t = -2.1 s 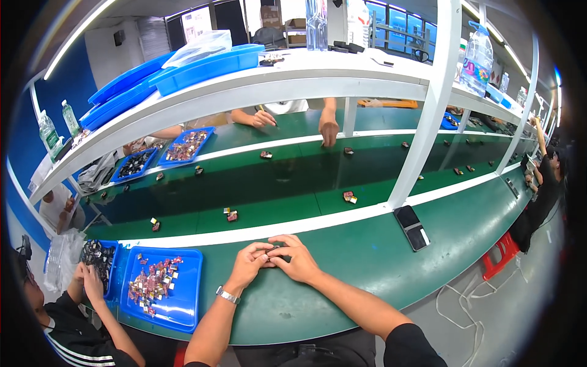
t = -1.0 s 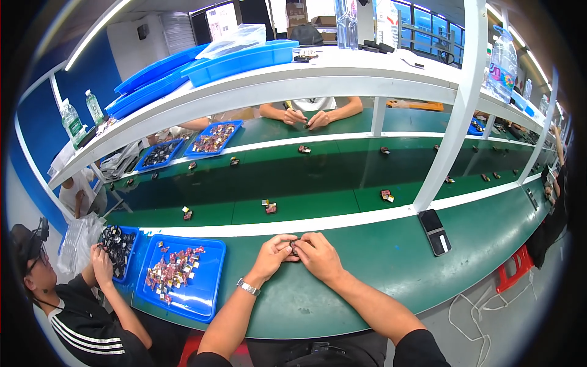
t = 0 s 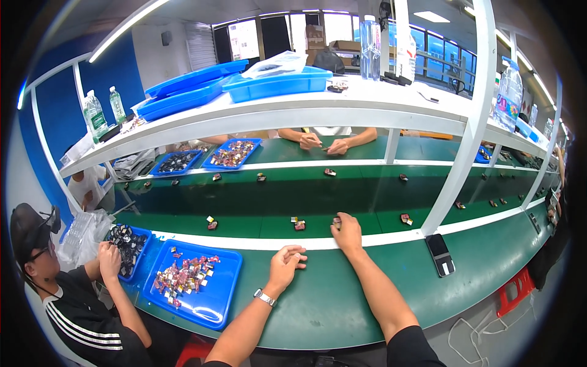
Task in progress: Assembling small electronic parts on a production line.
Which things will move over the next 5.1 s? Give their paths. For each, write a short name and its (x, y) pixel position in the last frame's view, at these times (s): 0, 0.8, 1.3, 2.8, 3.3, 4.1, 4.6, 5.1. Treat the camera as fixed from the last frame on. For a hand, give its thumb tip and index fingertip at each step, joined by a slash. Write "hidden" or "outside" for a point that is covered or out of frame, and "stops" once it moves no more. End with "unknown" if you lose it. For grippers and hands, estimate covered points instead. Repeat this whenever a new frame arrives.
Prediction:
small black casing with red circuit board: (337, 223) (413, 231) stops
small black casing with red circuit board: (299, 226) (328, 265) (320, 265) (321, 266) (319, 266) (318, 267) (317, 266) (313, 265)
left hand: (298, 255)/(300, 248) (298, 253)/(302, 253) (307, 260)/(312, 248) (309, 266)/(312, 257) (308, 262)/(313, 256) stops
right hand: (332, 228)/(337, 217) (320, 261)/(325, 240) (327, 262)/(316, 253) (316, 270)/(314, 266) (315, 268)/(312, 264) (314, 271)/(311, 265) (315, 269)/(312, 262) (315, 267)/(315, 262)

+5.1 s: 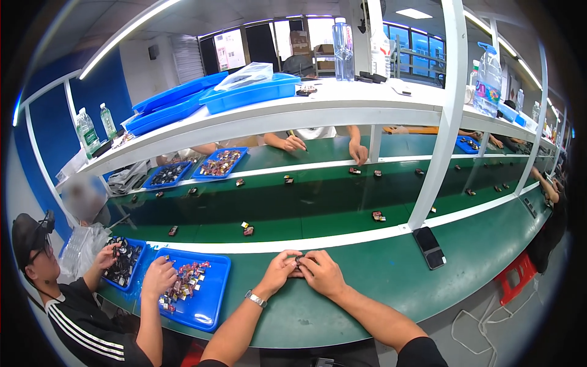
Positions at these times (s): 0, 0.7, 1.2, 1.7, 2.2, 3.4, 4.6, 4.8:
small black casing with red circuit board: (299, 263) (302, 265) (291, 260) (367, 220) stops
small black casing with red circuit board: (249, 230) (249, 230) (249, 230) (249, 230) (272, 240) (298, 267) stops
left hand: (295, 262)/(301, 254) (297, 262)/(302, 255) (296, 257)/(298, 248) (276, 244)/(275, 252) (263, 241)/(263, 253) (299, 265)/(305, 255) stops
right hand: (303, 266)/(302, 262) (305, 264)/(304, 261) (300, 262)/(299, 252) (301, 232)/(305, 221) (278, 241)/(286, 227) (309, 271)/(308, 266) (305, 270)/(302, 265) (305, 270)/(302, 264)

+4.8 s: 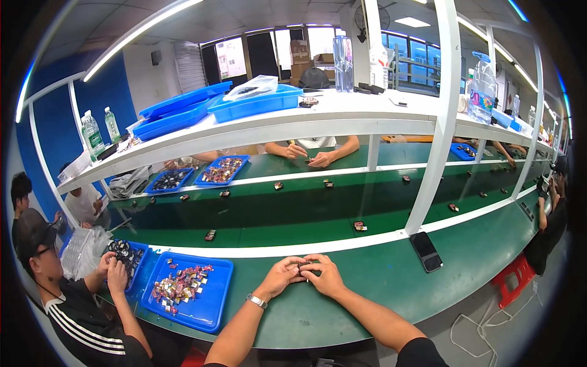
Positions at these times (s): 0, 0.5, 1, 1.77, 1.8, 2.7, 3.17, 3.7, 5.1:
small black casing with red circuit board: (303, 270) (301, 266) (306, 266) (303, 265) (304, 265) (303, 267) (303, 267) (304, 272) (335, 227)
left hand: (298, 267)/(304, 261) (296, 267)/(300, 260) (298, 268)/(301, 261) (298, 266)/(303, 258) (298, 266)/(303, 258) (299, 266)/(303, 259) (299, 267)/(305, 260) (299, 266)/(302, 261) (283, 251)/(279, 257)
right hand: (305, 274)/(302, 268) (303, 272)/(299, 268) (303, 273)/(300, 268) (307, 267)/(306, 262) (307, 266)/(307, 262) (307, 269)/(305, 265) (307, 268)/(307, 267) (307, 265)/(306, 259) (281, 237)/(290, 224)

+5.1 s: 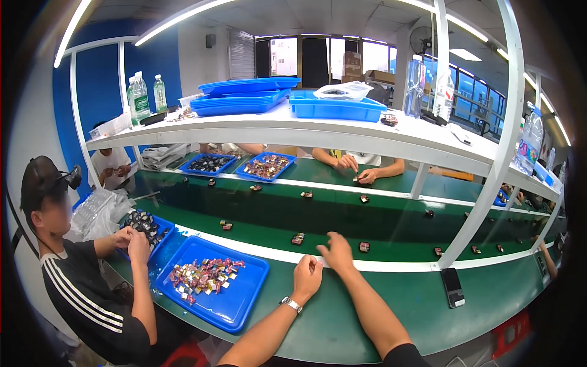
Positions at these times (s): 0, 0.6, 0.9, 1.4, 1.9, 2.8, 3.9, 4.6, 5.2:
small black casing with red circuit board: (298, 239) (339, 254) (383, 281) (359, 286) (360, 283) (359, 285) (355, 285) (351, 282) (346, 281)
left hand: (321, 261)/(315, 267) (308, 257)/(303, 266) (326, 265)/(329, 268) (328, 272)/(334, 264) (331, 275)/(334, 266) (334, 285)/(339, 273) (333, 282)/(336, 274) stops
right hand: (319, 247)/(329, 236) (330, 255)/(336, 242) (348, 279)/(352, 259) (348, 279)/(348, 263) (344, 282)/(344, 270) (340, 286)/(339, 282) (341, 285)/(340, 283) (339, 285)/(338, 282) (336, 284)/(335, 279)

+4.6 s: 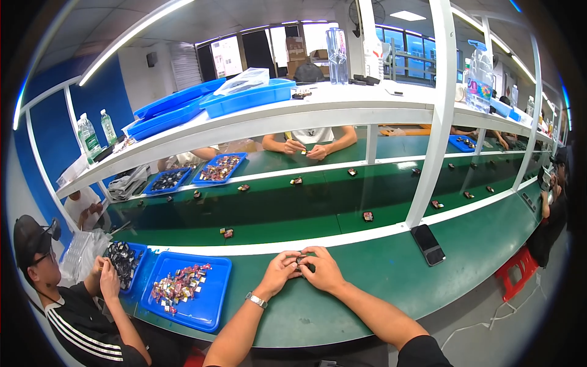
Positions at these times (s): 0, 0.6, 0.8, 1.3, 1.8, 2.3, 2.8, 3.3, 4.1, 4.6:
small black casing with red circuit board: (302, 262) (298, 262) (298, 262) (296, 262) (299, 260) (298, 261) (299, 262) (299, 261) (328, 239) (344, 226)
right hand: (303, 267)/(302, 264) (300, 267)/(297, 262) (301, 265)/(297, 261) (301, 266)/(298, 261) (304, 263)/(303, 259) (304, 264)/(302, 260) (303, 263)/(303, 260) (302, 264)/(302, 259) (308, 231)/(318, 216) (282, 237)/(287, 225)

